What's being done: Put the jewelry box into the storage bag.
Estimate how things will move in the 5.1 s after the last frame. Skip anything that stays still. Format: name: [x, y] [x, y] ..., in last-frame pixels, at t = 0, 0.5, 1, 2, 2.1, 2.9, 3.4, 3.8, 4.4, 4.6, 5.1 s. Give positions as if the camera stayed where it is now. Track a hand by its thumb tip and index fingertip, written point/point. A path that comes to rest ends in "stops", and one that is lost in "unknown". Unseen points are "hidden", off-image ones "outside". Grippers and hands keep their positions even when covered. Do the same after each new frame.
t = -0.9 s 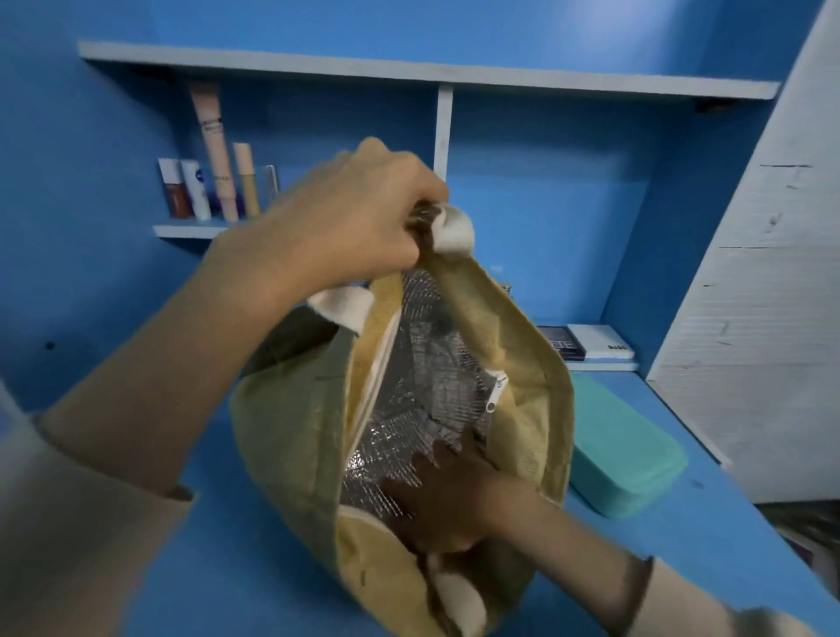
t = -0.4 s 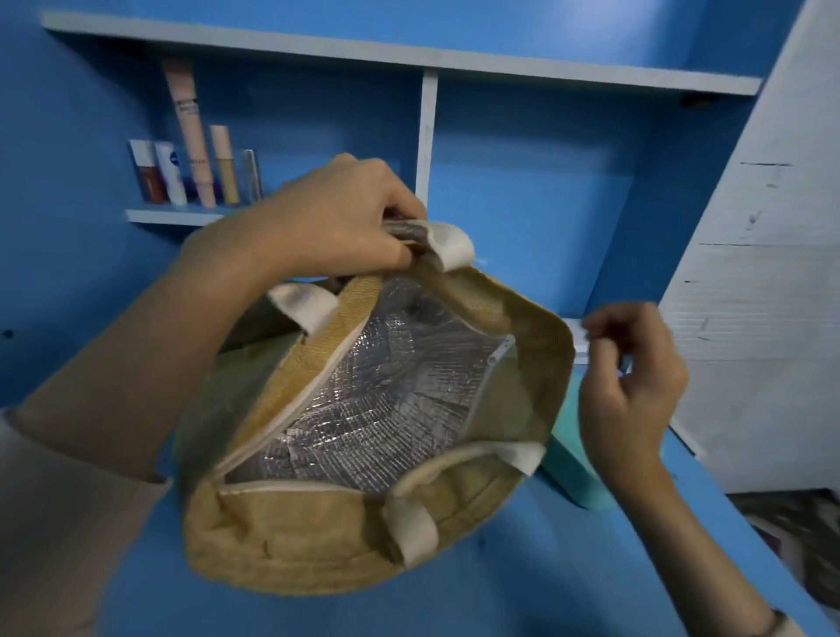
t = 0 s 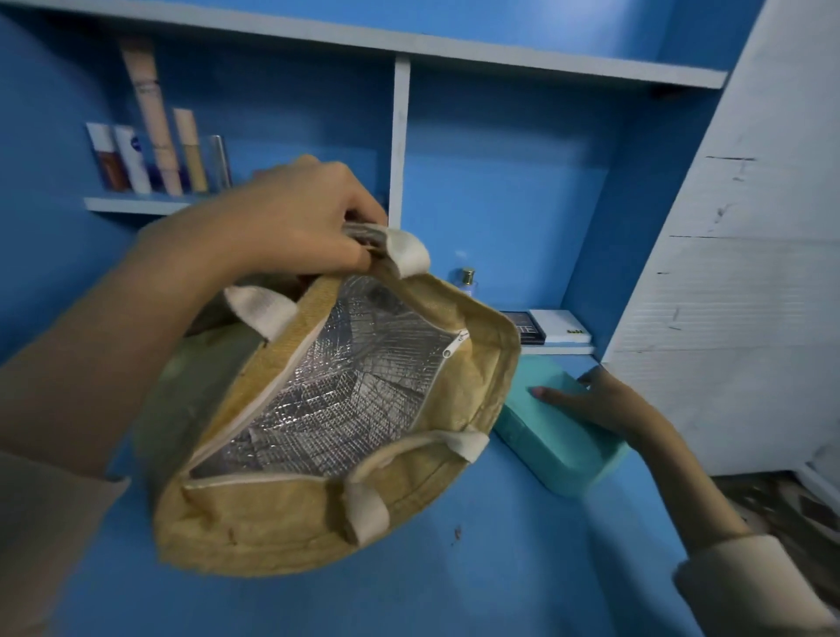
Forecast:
tan insulated tote bag: [335, 401] [317, 394] [290, 411] [353, 404] [355, 406] [363, 311] [358, 314] [357, 316] [361, 313] stops
teal jewelry box: [558, 424] [566, 403] [386, 400] [340, 397] [340, 397] hidden hidden hidden hidden hidden hidden
left hand: [373, 261]/[382, 269] [351, 249]/[362, 265] [370, 251]/[379, 267] [377, 219]/[392, 236] [375, 218]/[389, 231] [520, 276]/[489, 285] [460, 256]/[450, 267] [454, 257]/[467, 256] [455, 262]/[464, 243] [439, 267]/[438, 259] [290, 217]/[287, 209]
right hand: [530, 389]/[576, 385] [573, 375]/[552, 382] [406, 353]/[398, 355] [476, 329]/[476, 306] [498, 314]/[504, 336] [532, 216]/[542, 253] [534, 218]/[540, 248] [502, 236]/[516, 224] [511, 267]/[510, 269] [518, 263]/[514, 273] [532, 243]/[525, 259]

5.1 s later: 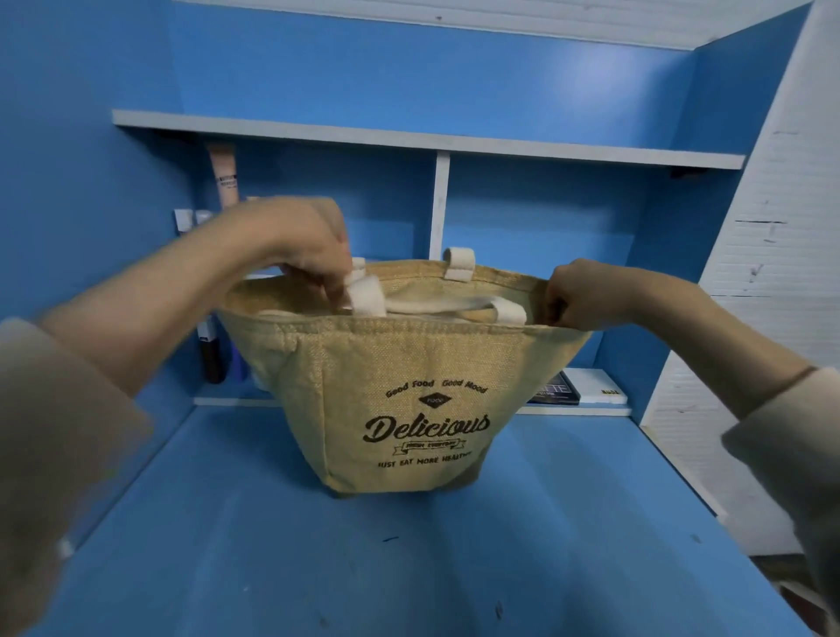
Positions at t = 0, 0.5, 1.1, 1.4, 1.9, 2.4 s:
tan insulated tote bag: [407, 381] [413, 380] [424, 387] [435, 395] [622, 436] [687, 455]
left hand: [344, 294]/[342, 286] [260, 271]/[268, 265] [373, 378]/[302, 337] [390, 410]/[332, 364] [540, 462]/[519, 444] [607, 462]/[555, 422]
right hand: [565, 313]/[558, 327] [569, 306]/[547, 328] [511, 361]/[526, 337] [530, 365]/[547, 342] [726, 431]/[779, 443] [753, 468]/outside

